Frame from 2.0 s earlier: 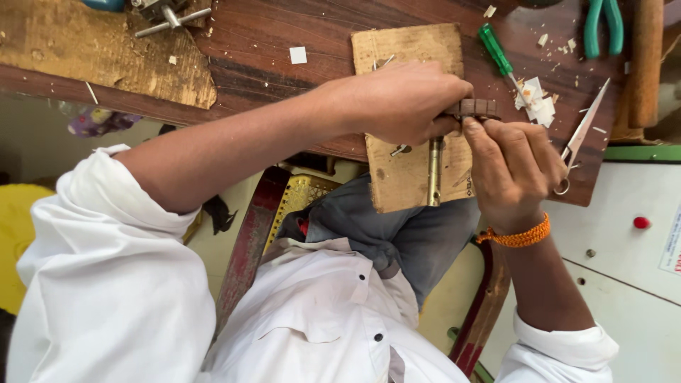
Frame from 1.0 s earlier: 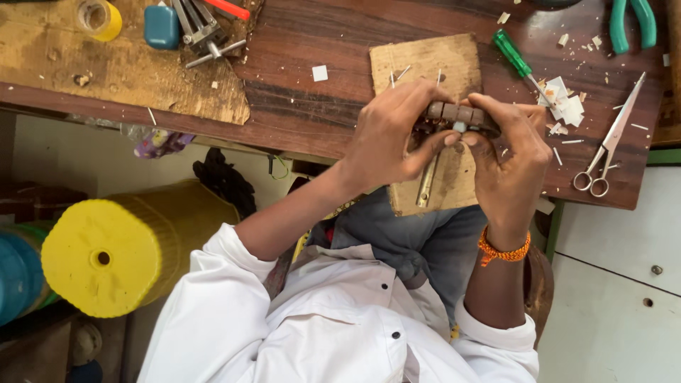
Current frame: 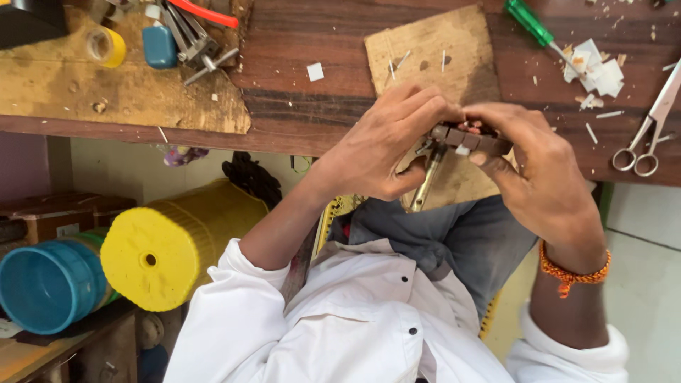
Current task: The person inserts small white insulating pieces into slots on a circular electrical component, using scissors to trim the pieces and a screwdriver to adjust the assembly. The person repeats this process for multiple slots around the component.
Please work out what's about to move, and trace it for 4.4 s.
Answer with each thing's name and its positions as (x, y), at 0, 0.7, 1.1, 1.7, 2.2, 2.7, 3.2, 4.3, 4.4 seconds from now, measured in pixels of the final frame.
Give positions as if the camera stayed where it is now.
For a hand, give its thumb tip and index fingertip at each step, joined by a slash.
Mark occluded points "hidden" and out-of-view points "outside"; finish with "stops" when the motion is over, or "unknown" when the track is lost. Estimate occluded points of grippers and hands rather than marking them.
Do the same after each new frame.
round motor stator with copper coils and shaft: (452, 136) (450, 122) (452, 114) (454, 115) (456, 124) (453, 146) (448, 145) (448, 142) (440, 134)
small white insulating paper piece: (463, 150) (464, 127) (460, 121) (461, 124) (457, 137) hidden hidden hidden (439, 205)
left hand: (420, 171)/(455, 113) (453, 143)/(456, 102) (458, 141)/(459, 99) (462, 139)/(459, 96) (461, 144)/(451, 111) (446, 183)/(448, 148) (444, 179)/(444, 149) (442, 168)/(448, 121) (439, 159)/(450, 118)
right hand: (468, 156)/(469, 110) (464, 140)/(483, 100) (466, 131)/(486, 96) (463, 128)/(481, 101) (461, 135)/(480, 110) (459, 166)/(479, 137) (456, 160)/(470, 154) (461, 147)/(473, 122) (463, 144)/(467, 117)

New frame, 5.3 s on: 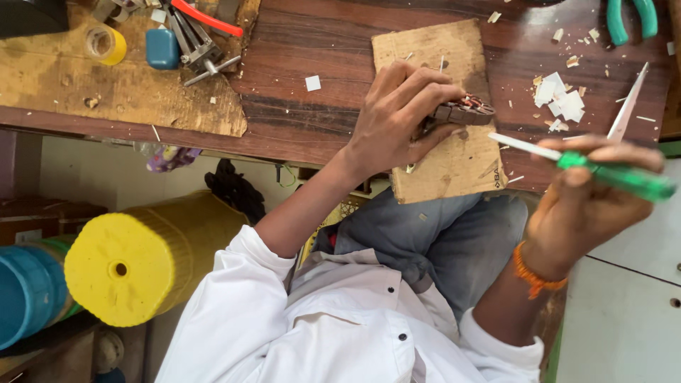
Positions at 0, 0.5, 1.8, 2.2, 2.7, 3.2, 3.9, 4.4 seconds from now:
round motor stator with copper coils and shaft: (447, 109) (450, 117) (452, 106) (458, 96) (460, 95) (460, 95) (454, 107) (452, 109)
green-handled screwdriver: (585, 167) (529, 163) (594, 165) (566, 156) (542, 147) (523, 136) (593, 179) (544, 163)
left hand: (461, 131)/(464, 87) (457, 139)/(478, 97) (459, 131)/(453, 98) (467, 127)/(467, 94) (448, 129)/(470, 90) (443, 131)/(469, 92) (438, 119)/(464, 92) (438, 123)/(471, 89)
right hand: (574, 166)/(601, 152) (501, 151)/(535, 150) (584, 152)/(611, 154) (554, 140)/(582, 141) (524, 132)/(550, 131) (494, 122)/(510, 108) (585, 172)/(606, 162) (530, 156)/(556, 147)

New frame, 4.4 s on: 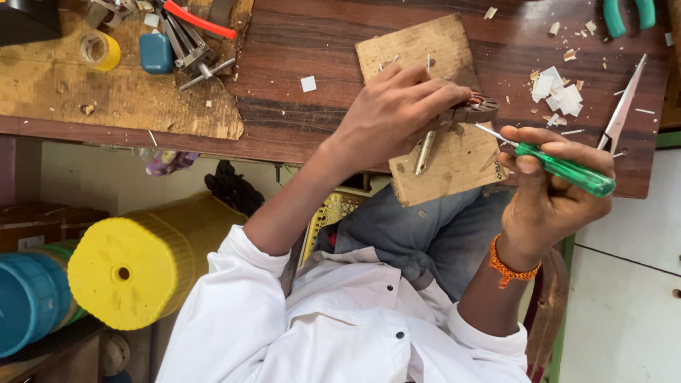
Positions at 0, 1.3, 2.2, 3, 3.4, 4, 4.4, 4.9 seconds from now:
round motor stator with copper coils and shaft: (449, 106) (449, 108) (441, 106) (433, 111) (439, 104) stops
green-handled screwdriver: (543, 159) (522, 152) (519, 75) (445, 71) stops
small white insulating paper piece: hidden hidden hidden hidden hidden hidden (571, 86) (546, 213)
left hand: (436, 121)/(468, 86) (441, 122)/(474, 87) (439, 130)/(454, 87) (416, 132)/(443, 94) (439, 144)/(446, 91) (405, 114)/(412, 92) (458, 237)/(464, 211) (530, 213)/(540, 198)
right hand: (527, 153)/(554, 143) (503, 141)/(527, 133) (511, 65)/(520, 54) (455, 131)/(446, 77) (482, 121)/(496, 83) (540, 97)/(553, 83) (588, 87)/(581, 73) (536, 213)/(543, 209)

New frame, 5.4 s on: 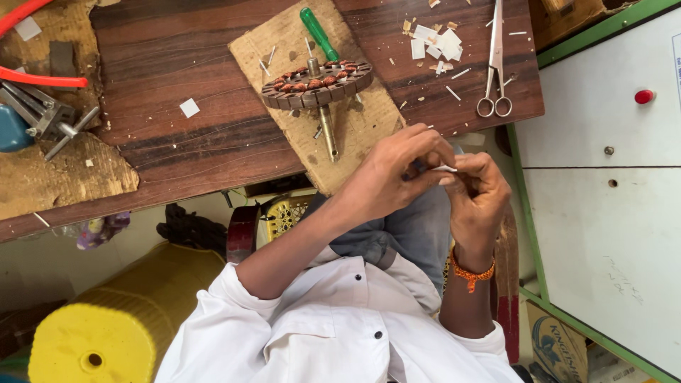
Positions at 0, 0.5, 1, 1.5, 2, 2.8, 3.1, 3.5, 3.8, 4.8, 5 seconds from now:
steel scissors: (495, 61) (495, 61) (492, 88) (456, 178) (428, 192) (429, 186) (449, 187) (521, 171) (505, 175) (473, 175) (413, 191)
small white insulating paper piece: (445, 168) (423, 167) (431, 169) (433, 153) (427, 153) (425, 148) (427, 142) (417, 171) (420, 195) (409, 166) (405, 154)
left hand: (449, 182)/(446, 161) (424, 174)/(428, 167) (434, 167)/(444, 152) (428, 143)/(432, 141) (426, 144)/(426, 143) (425, 134)/(424, 136) (426, 129)/(428, 130) (422, 179)/(442, 126) (423, 201)/(440, 154) (406, 164)/(410, 155) (401, 151)/(403, 145)
right hand: (440, 174)/(451, 169) (452, 156)/(461, 162) (492, 132)/(512, 113) (428, 231)/(415, 196) (410, 262)/(393, 219) (411, 255)/(403, 223) (424, 255)/(415, 235) (452, 192)/(460, 155) (430, 197)/(440, 176) (412, 207)/(413, 187) (399, 258)/(382, 215)

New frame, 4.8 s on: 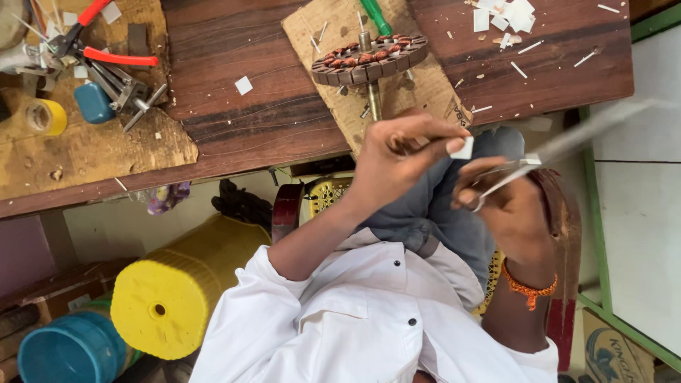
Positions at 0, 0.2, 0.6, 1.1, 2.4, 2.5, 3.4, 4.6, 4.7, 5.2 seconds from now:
steel scissors: (537, 160) (464, 176) (459, 171) (462, 166) (514, 167) (489, 176) (466, 185) (481, 198) (481, 199) (487, 195)
small white insulating paper piece: (462, 148) (458, 135) (451, 127) (451, 126) (481, 138) (479, 132) (458, 139) (484, 154) stops
left hand: (459, 146)/(464, 136) (454, 131)/(457, 126) (447, 122)/(450, 120) (449, 116)/(451, 118) (469, 139)/(482, 125) (467, 137)/(475, 123) (459, 131)/(457, 133) (488, 141)/(483, 138) (488, 142)/(484, 139) (484, 136)/(481, 132)
right hand: (461, 194)/(464, 172) (442, 246)/(428, 200) (444, 246)/(429, 201) (450, 239)/(441, 213) (474, 244)/(453, 189) (459, 256)/(447, 197) (453, 251)/(451, 231) (464, 274)/(454, 225) (464, 275)/(454, 226) (461, 266)/(463, 239)

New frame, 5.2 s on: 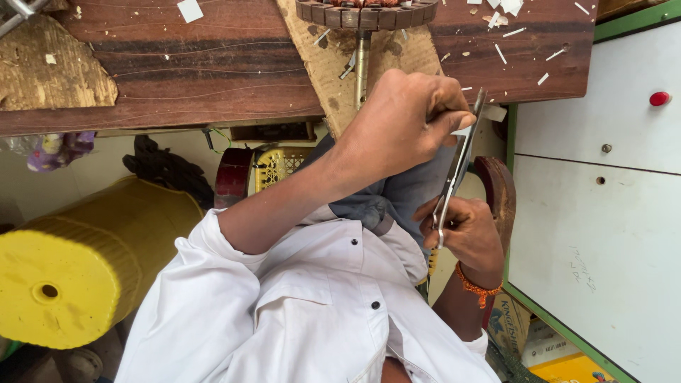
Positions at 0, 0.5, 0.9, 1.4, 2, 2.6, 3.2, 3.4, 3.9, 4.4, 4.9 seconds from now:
steel scissors: (454, 176) (575, 85) (553, 11) (570, 3) stops
small white insulating paper piece: (462, 131) (422, 96) (387, 107) (395, 108) (406, 119) (386, 104) (405, 95) (422, 89) (391, 95) (392, 122) (388, 112)
left hand: (469, 114)/(465, 110) (418, 98)/(418, 96) (381, 112)/(380, 106) (393, 111)/(395, 106) (395, 126)/(402, 118) (370, 110)/(376, 99) (400, 98)/(402, 82) (406, 105)/(414, 80) (386, 105)/(387, 90) (374, 124)/(386, 117) (372, 118)/(378, 109)
right hand: (416, 244)/(419, 218) (530, 118)/(541, 95) (531, 68)/(527, 25) (405, 110)/(412, 96) (412, 125)/(420, 118) (392, 104)/(400, 90) (414, 96)/(416, 86) (421, 85)/(430, 74) (394, 94)/(406, 85) (394, 127)/(403, 119) (393, 110)/(396, 98)

